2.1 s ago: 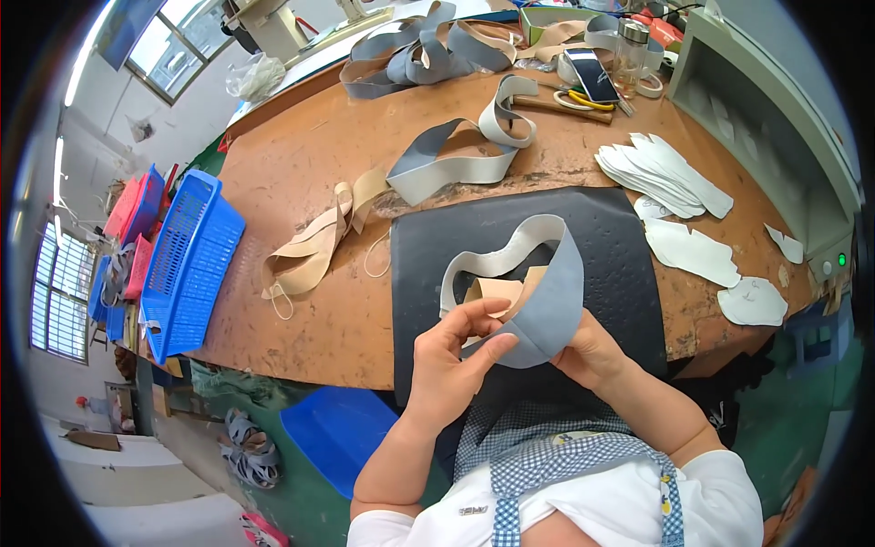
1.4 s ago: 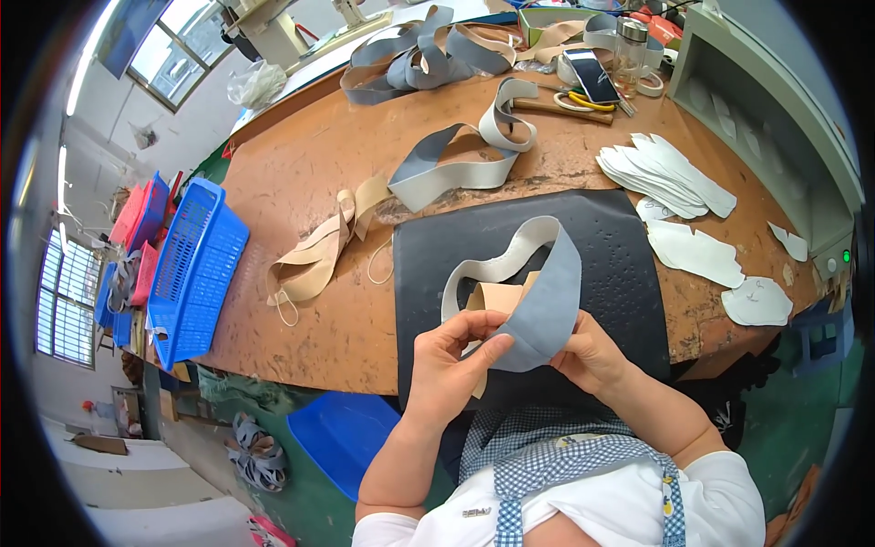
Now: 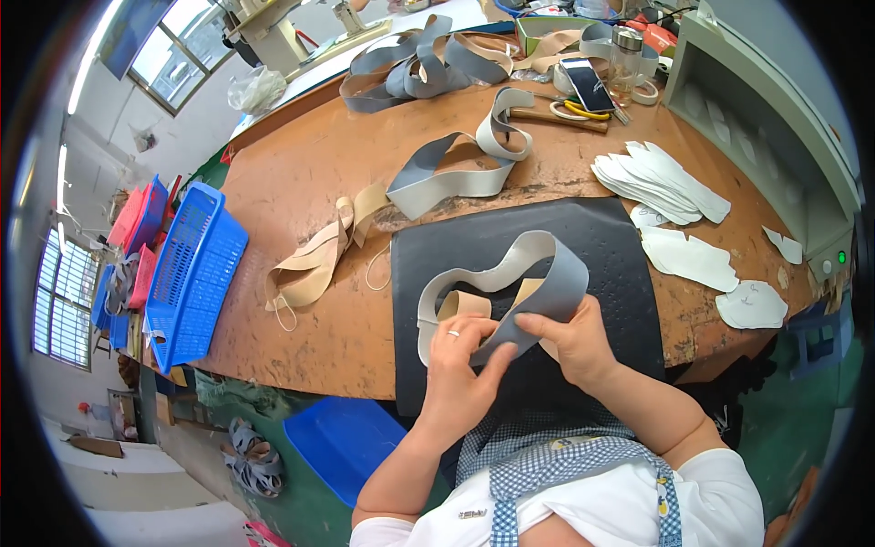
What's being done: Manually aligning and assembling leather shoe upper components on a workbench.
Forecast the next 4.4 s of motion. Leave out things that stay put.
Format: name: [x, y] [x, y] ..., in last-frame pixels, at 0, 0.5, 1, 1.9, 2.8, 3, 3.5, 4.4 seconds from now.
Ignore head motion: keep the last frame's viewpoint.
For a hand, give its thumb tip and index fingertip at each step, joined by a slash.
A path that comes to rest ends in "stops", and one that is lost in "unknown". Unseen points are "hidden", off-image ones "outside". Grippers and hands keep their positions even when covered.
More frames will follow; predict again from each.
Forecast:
blue-grey leather shoe upper loop: [533, 306] [522, 312] [522, 316] [517, 321] [509, 323] [508, 321] [455, 273] [500, 289]
tan leather lining strip: [476, 306] [470, 313] [462, 323] [455, 323] [448, 328] [446, 328] [435, 236] [536, 254]
left hand: [509, 345]/[500, 336] [504, 357]/[498, 331] [509, 348]/[508, 339] [504, 346]/[502, 342] [505, 348]/[504, 346] [506, 353]/[503, 347] [471, 340]/[473, 329] [468, 310]/[484, 289]
right hand: [521, 323]/[521, 300] [533, 304]/[525, 291] [531, 310]/[524, 293] [531, 301]/[525, 275] [525, 295]/[520, 275] [516, 295]/[518, 271] [531, 269]/[532, 214] [537, 357]/[544, 340]

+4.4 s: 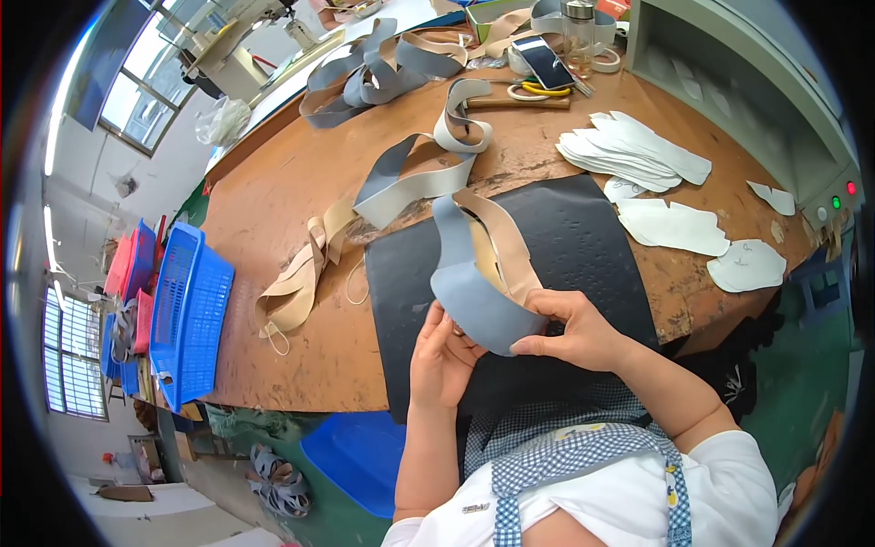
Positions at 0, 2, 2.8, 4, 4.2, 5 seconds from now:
blue-grey leather shoe upper loop: [472, 290] [456, 309] [490, 270] [480, 260] [480, 260] [516, 313]
tan leather lining strip: [503, 249] [478, 251] [626, 110] [569, 278] [631, 312] [488, 290]
left hand: [442, 315]/[456, 292] [448, 366]/[448, 343] [479, 355]/[481, 345] [574, 344]/[583, 313] [481, 341]/[472, 286] [489, 358]/[487, 336]
right hand: [517, 354]/[524, 335] [509, 245]/[519, 247] [686, 32]/[676, 33] [626, 304]/[602, 314] [695, 367]/[674, 364] [518, 312]/[497, 301]

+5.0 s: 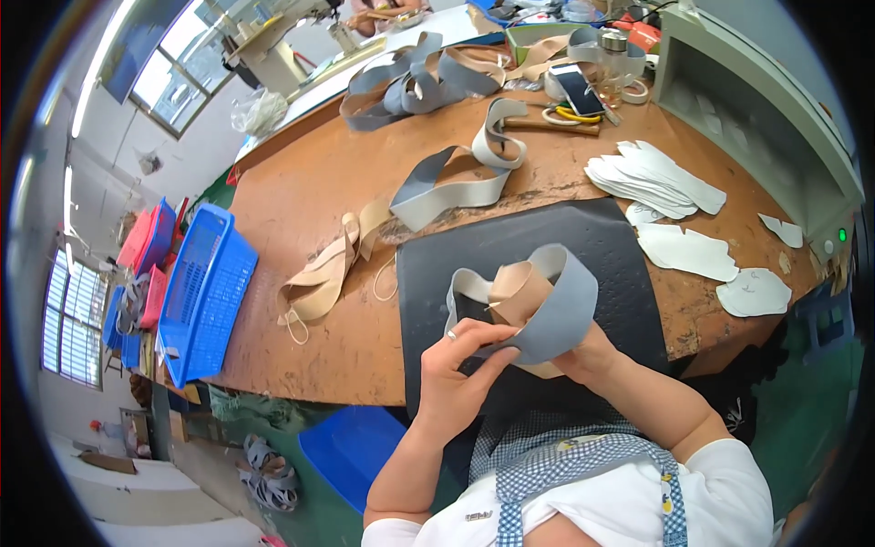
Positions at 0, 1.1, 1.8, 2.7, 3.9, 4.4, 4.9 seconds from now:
blue-grey leather shoe upper loop: [544, 315] [540, 314] [534, 310] [532, 302] [513, 299] stops
tan leather lining strip: [517, 294] [510, 289] [503, 295] [527, 279] [497, 283] stops
left hand: [513, 358]/[514, 336] [512, 345]/[508, 321] [503, 343]/[498, 337] [503, 354]/[502, 336] [491, 348]/[491, 322] [502, 338]/[500, 315] [514, 325]/[512, 314]
right hand: [543, 316]/[523, 306] [542, 337]/[529, 316] [554, 336]/[544, 291] [540, 312]/[535, 289] [533, 290]/[524, 271] [508, 317]/[501, 300] [518, 290]/[508, 268]

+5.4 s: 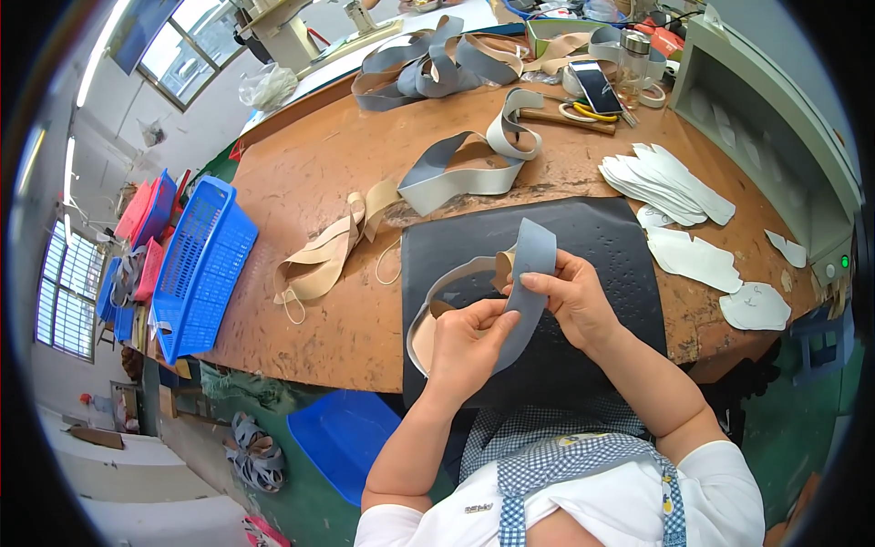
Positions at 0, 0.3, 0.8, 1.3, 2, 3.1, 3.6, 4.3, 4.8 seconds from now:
blue-grey leather shoe upper loop: [517, 294] [503, 274] [457, 252] [481, 283] [472, 288] [451, 320] [450, 318] [463, 318] [468, 319]
tan leather lining strip: [499, 271] [454, 295] [448, 285] [520, 256] [497, 255] [485, 291] [482, 289] [503, 292] [509, 293]
left hand: [514, 314]/[515, 304] [502, 327]/[493, 317] [498, 332]/[495, 318] [470, 321]/[474, 302] [478, 320]/[474, 298] [475, 359]/[471, 334] [478, 349]/[470, 331] [479, 345]/[472, 328] [483, 351]/[473, 332]
right hand: [524, 281]/[517, 258] [516, 221]/[525, 202] [516, 340]/[488, 297] [522, 341]/[529, 321] [518, 337]/[520, 299] [510, 379]/[520, 362] [507, 378]/[518, 362] [523, 362]/[536, 359] [511, 360]/[519, 359]

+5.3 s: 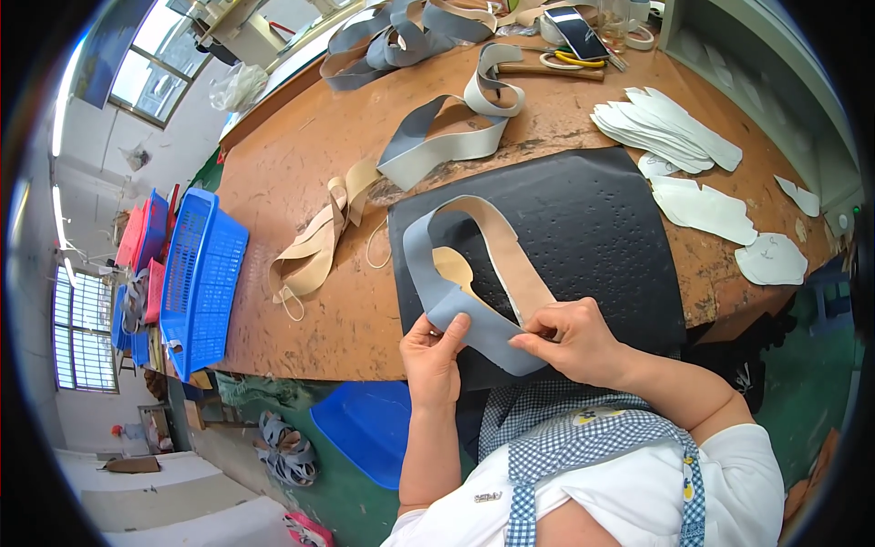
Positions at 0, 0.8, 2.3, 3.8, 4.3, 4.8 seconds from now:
blue-grey leather shoe upper loop: [462, 301] [477, 305] [474, 310] [478, 314] [470, 318] [475, 321]
left hand: [463, 318]/[456, 303] [462, 321]/[468, 302] [465, 341]/[460, 321] [468, 327]/[463, 325] [446, 317]/[442, 310] [448, 313]/[443, 307]
right hand: [515, 344]/[526, 340] [503, 334]/[500, 318] [512, 350]/[508, 309] [489, 323]/[493, 322] [490, 334]/[494, 332] [488, 331]/[491, 325]

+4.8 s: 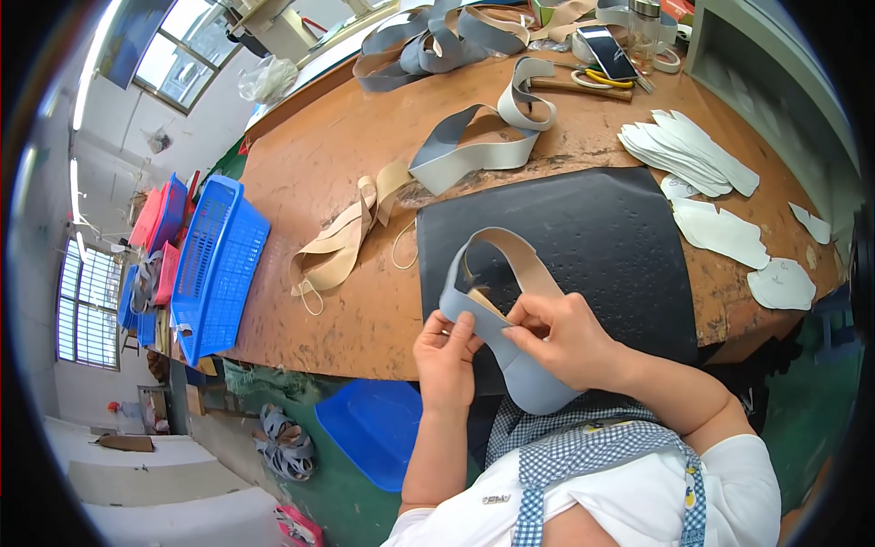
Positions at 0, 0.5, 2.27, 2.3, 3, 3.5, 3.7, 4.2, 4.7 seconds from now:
blue-grey leather shoe upper loop: [498, 325] [494, 327] [532, 285] [530, 289] [526, 308] [525, 312] [527, 309] [539, 304] [527, 302]
tan leather lining strip: [522, 268] [516, 266] [547, 310] [549, 312] [523, 343] [511, 352] [515, 350] [524, 348] [525, 335]
left hand: [471, 317]/[466, 311] [468, 313]/[461, 308] [547, 324]/[539, 308] [548, 328]/[540, 307] [589, 371]/[564, 312] [590, 373]/[576, 317] [592, 372]/[583, 316] [588, 373]/[592, 317] [599, 351]/[602, 309]
right hand: [510, 336]/[513, 331] [509, 331]/[514, 329] [581, 326]/[583, 303] [579, 329]/[582, 304] [603, 307]/[604, 301] [599, 307]/[602, 303] [605, 307]/[617, 300] [626, 305]/[633, 306] [616, 314]/[622, 316]

